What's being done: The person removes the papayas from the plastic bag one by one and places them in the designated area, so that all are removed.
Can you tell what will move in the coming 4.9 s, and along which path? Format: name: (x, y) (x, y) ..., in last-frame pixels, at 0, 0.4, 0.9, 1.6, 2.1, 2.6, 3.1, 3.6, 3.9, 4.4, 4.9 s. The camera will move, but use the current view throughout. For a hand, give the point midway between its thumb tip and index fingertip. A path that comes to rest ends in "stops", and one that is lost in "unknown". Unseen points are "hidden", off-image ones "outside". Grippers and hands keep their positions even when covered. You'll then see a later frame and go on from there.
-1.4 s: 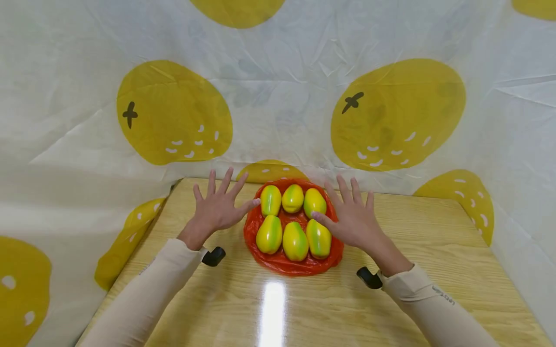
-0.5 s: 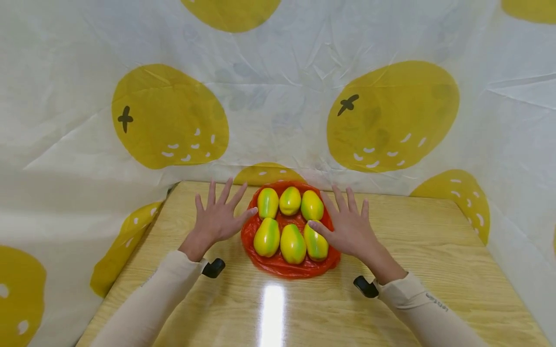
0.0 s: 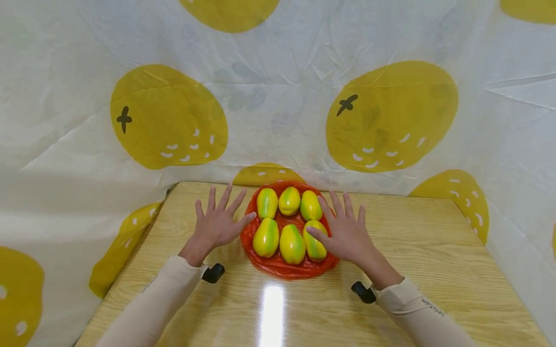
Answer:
left hand: (253, 203) (255, 206) (255, 212) (252, 217) unknown

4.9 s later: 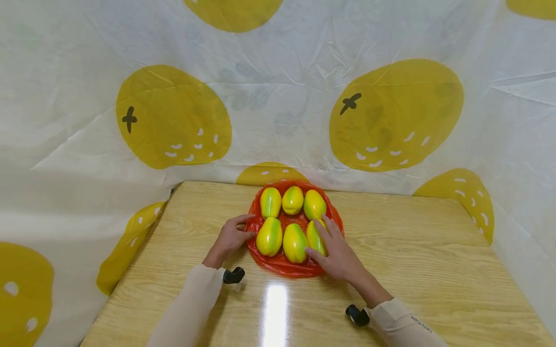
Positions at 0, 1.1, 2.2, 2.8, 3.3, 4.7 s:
yellow-green papaya: (318, 238) (320, 238) (326, 234) (338, 228) (350, 224) (378, 217)
right hand: (315, 235) (324, 232) (331, 225) (343, 220) (354, 218) (381, 213)

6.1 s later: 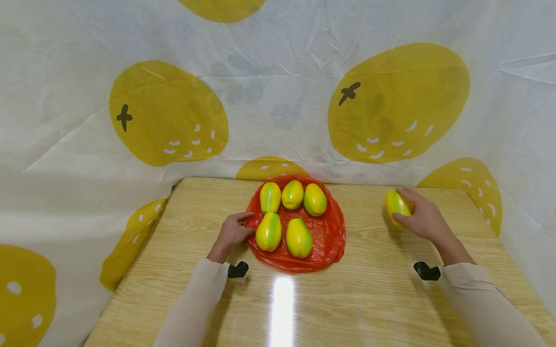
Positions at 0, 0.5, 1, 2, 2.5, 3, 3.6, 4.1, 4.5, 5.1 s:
yellow-green papaya: (398, 207) (404, 206) (411, 208) (419, 207) (422, 205) stops
right hand: (403, 203) (409, 201) (414, 201) (423, 200) (426, 199) stops

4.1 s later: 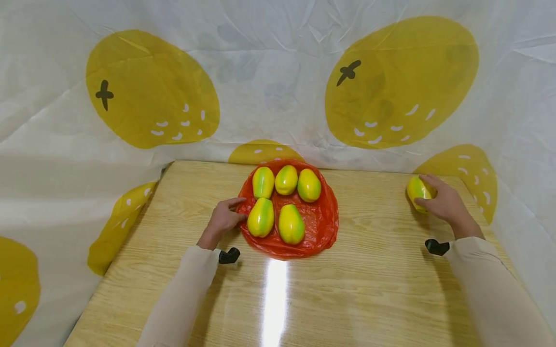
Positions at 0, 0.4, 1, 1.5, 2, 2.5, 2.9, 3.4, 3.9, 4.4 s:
right hand: (426, 187) (424, 187) (425, 186) (426, 186) (428, 185) (417, 185) (406, 188) (386, 194) (359, 205) (340, 212)

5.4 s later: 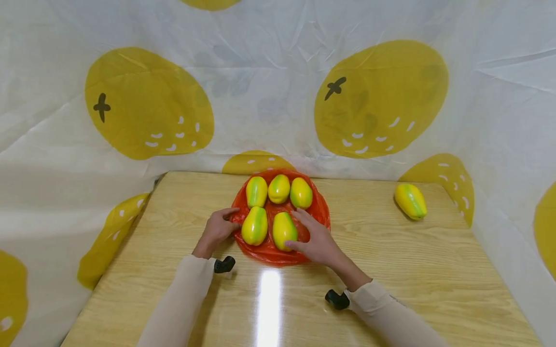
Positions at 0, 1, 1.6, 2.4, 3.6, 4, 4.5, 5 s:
yellow-green papaya: (285, 231) (286, 231) (290, 227) (307, 221) hidden (342, 206) (347, 203) hidden
right hand: (293, 227) (285, 229) (289, 227) (309, 221) unknown

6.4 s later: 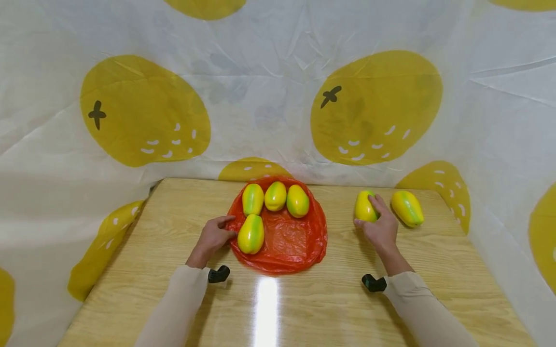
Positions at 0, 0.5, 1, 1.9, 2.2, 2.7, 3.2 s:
yellow-green papaya: (367, 208) (370, 208) (373, 207) (376, 206) stops

